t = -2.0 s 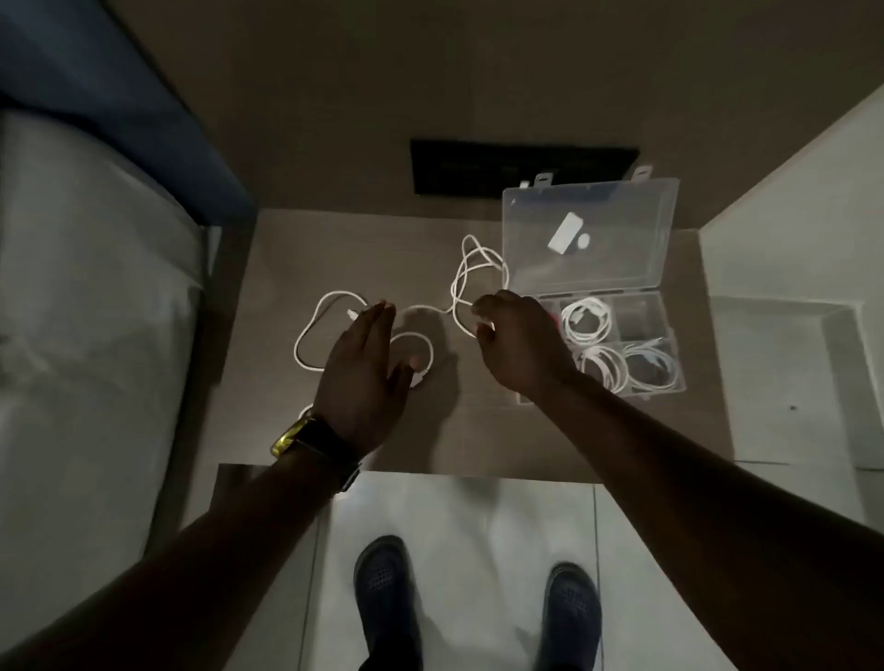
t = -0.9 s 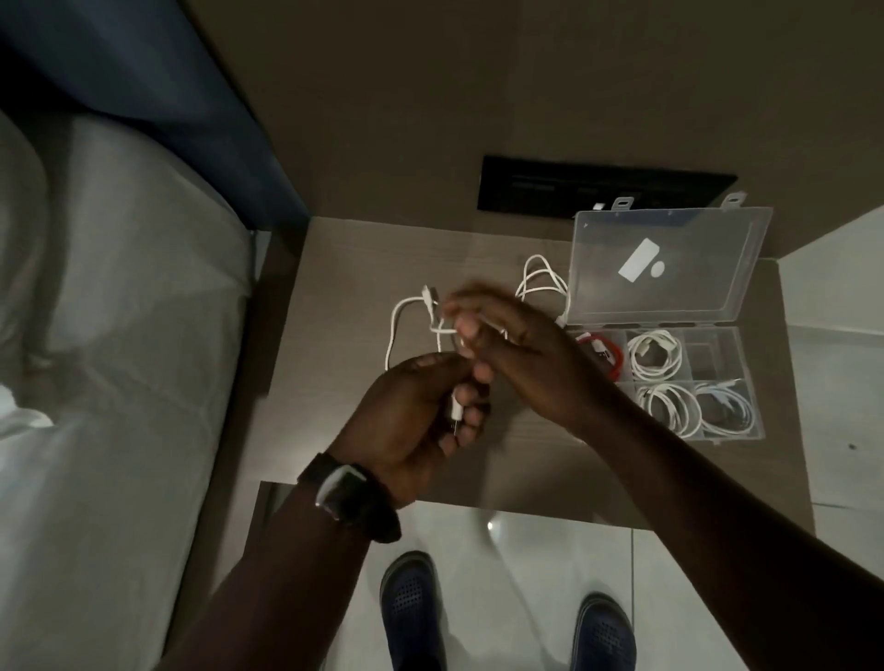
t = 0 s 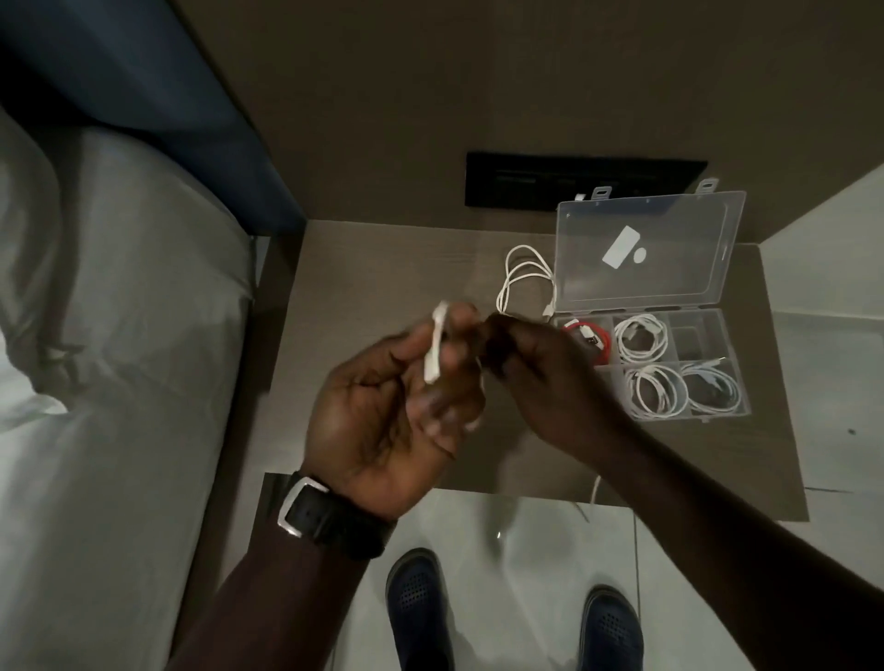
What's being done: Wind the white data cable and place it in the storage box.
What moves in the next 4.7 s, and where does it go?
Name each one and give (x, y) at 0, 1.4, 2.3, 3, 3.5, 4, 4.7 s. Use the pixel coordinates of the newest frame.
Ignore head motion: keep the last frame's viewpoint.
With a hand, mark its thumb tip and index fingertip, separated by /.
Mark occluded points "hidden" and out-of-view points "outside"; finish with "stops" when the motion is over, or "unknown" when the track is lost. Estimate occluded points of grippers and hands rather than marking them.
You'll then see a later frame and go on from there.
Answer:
white data cable: (437, 349) (514, 376) (506, 357) (569, 382) (566, 414) (608, 404) (649, 373)
left hand: (442, 332)/(478, 323) (467, 301)/(492, 310) (480, 306)/(509, 306) (554, 374)/(577, 348) (551, 416)/(578, 426) (585, 415)/(612, 402) (620, 418)/(646, 383)
right hand: (477, 341)/(478, 373) (523, 373)/(506, 388) (522, 439)/(501, 426) (581, 365)/(567, 334) (546, 428)/(537, 423) (596, 407)/(585, 398) (636, 383)/(623, 378)

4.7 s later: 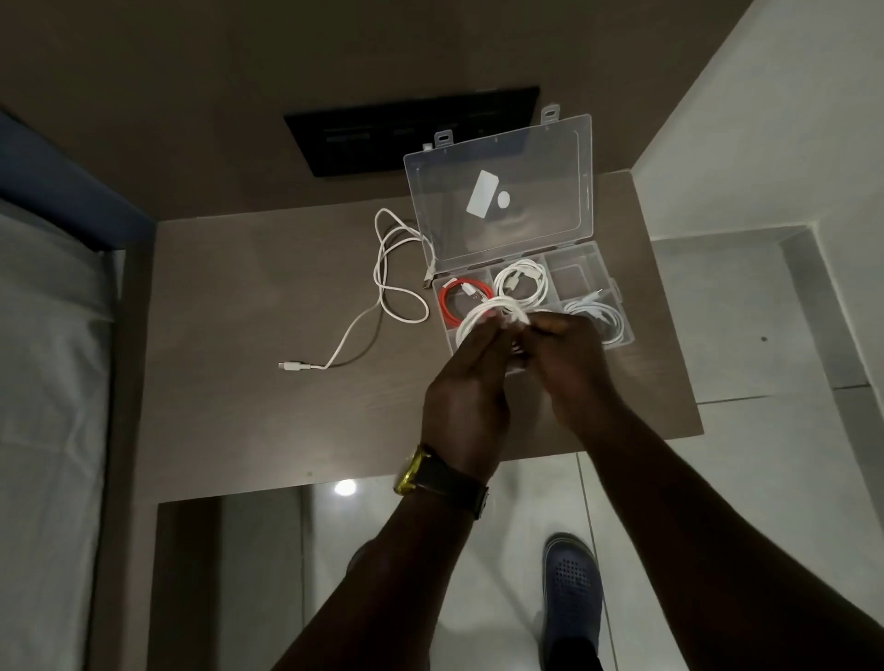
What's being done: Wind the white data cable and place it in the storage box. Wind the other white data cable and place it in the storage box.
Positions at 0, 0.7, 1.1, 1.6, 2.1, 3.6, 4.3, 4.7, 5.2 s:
white data cable: (492, 318) (484, 356) (485, 358) (486, 361) (488, 357) (474, 360) stops
white data cable: (391, 277) (391, 277) (391, 277) (391, 277) (391, 277) (354, 317) (310, 328) (368, 328) (320, 342)
left hand: (487, 371)/(507, 329) (459, 353)/(463, 323) (468, 345)/(471, 323) (481, 377)/(474, 330) (487, 390)/(476, 331) (281, 327)/(276, 317) (267, 300)/(299, 268) (342, 355)/(391, 365) (281, 306)/(299, 280)
right hand: (512, 332)/(497, 329) (497, 336)/(496, 326) (497, 340)/(486, 329) (510, 366)/(504, 338) (495, 373)/(496, 335) (355, 343)/(374, 364) (328, 425)/(349, 430) (370, 288)/(367, 283) (370, 404)/(370, 423)

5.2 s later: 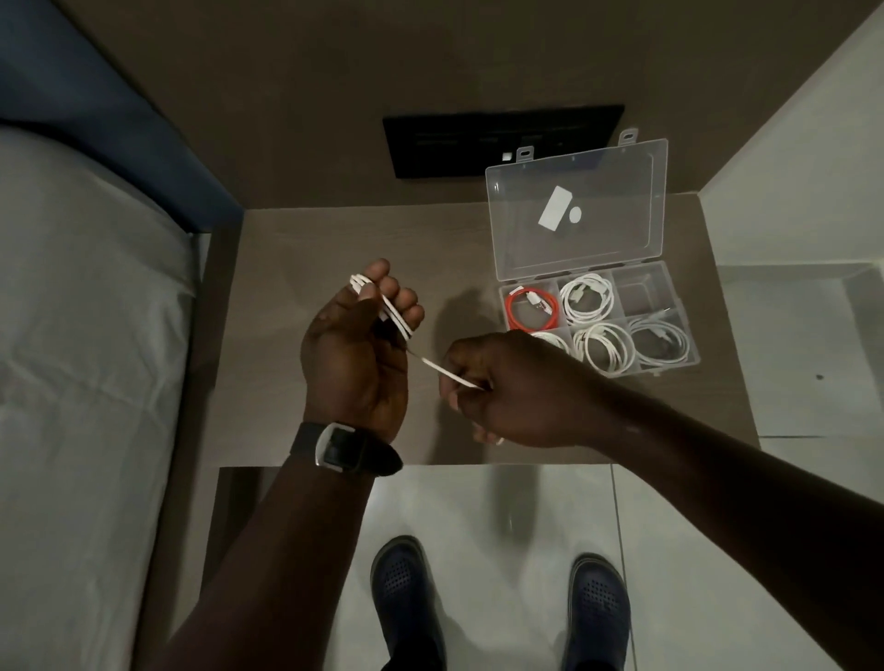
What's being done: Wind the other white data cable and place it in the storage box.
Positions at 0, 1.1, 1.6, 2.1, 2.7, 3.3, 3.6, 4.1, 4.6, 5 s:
white data cable: (401, 327) (481, 369) (475, 364) (465, 380) (380, 336) (506, 333) (483, 343) (581, 342) (566, 382) (558, 370)
left hand: (379, 287)/(396, 265) (482, 396)/(497, 411) (456, 360)/(487, 370) (424, 327)/(438, 308) (340, 284)/(353, 275) (493, 320)/(532, 336) (470, 314)/(494, 309) (580, 342)/(597, 374) (572, 357)/(593, 381) (537, 339)/(568, 365)
right hand: (450, 385)/(452, 402) (549, 251)/(571, 287) (490, 306)/(484, 324) (475, 400)/(481, 408) (530, 493)/(524, 500) (553, 322)/(540, 332) (527, 465)/(514, 467) (593, 334)/(610, 324) (596, 325)/(577, 325) (599, 347)/(577, 326)

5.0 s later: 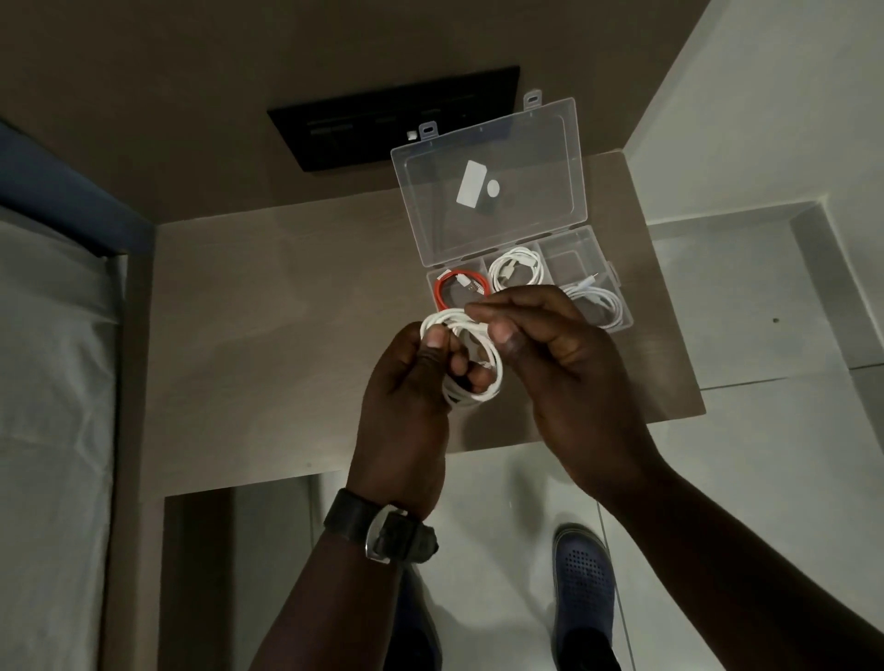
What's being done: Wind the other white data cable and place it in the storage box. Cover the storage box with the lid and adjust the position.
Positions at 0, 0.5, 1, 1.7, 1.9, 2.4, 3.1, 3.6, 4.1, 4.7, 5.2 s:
white data cable: (461, 356) (478, 342) (618, 231) (624, 222) (624, 223) (623, 223) (620, 235) (604, 218) stops
clear plastic storage box with hinged lid: (507, 245) (507, 245) (507, 245) (507, 245) (507, 245) (507, 245) (507, 245) (520, 260) (540, 302) (536, 304) (532, 304)
left hand: (435, 326)/(467, 349) (464, 329)/(500, 338) (552, 253)/(561, 251) (557, 253)/(560, 246) (561, 256)/(566, 254) (564, 259)/(571, 255) (558, 261)/(553, 251) (427, 264)/(448, 255) (437, 310)/(440, 273) (507, 379)/(465, 317) (497, 369)/(459, 310)
right hand: (497, 326)/(473, 306) (493, 366)/(487, 325) (581, 257)/(584, 227) (588, 253)/(578, 239) (591, 252)/(582, 237) (589, 246)/(579, 229) (576, 255)/(604, 225) (601, 197)/(596, 204) (619, 259)/(615, 242) (597, 359)/(621, 289) (597, 353)/(623, 292)

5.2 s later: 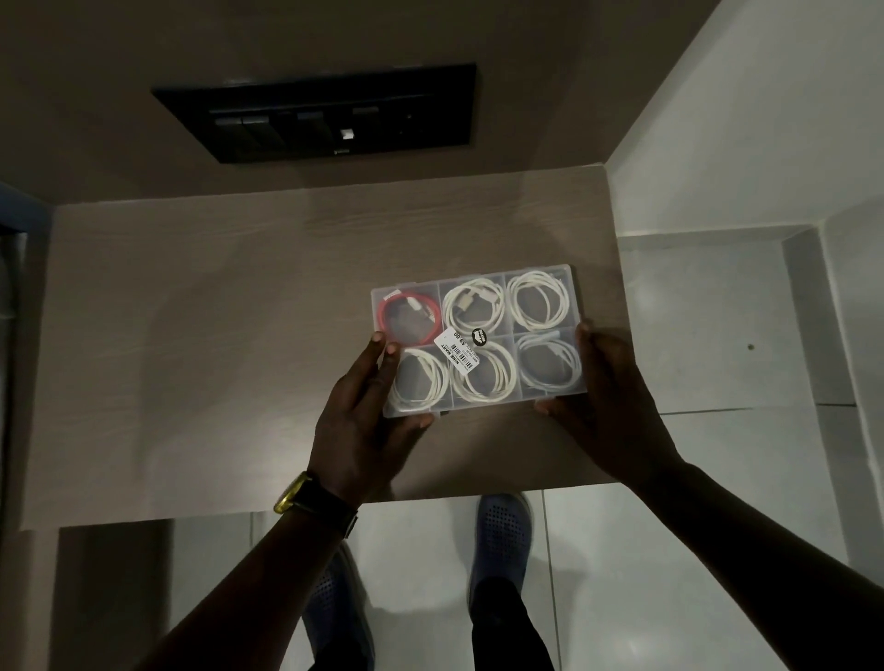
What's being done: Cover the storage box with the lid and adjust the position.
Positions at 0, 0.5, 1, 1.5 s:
clear plastic storage box with hinged lid: (478, 342) (479, 331) (474, 314) (453, 238)
left hand: (429, 416)/(390, 347) (429, 405)/(392, 333) (427, 388)/(392, 312) (355, 279)/(367, 246)
right hand: (543, 403)/(580, 336) (543, 393)/(582, 325) (530, 387)/(575, 310) (551, 259)/(556, 231)

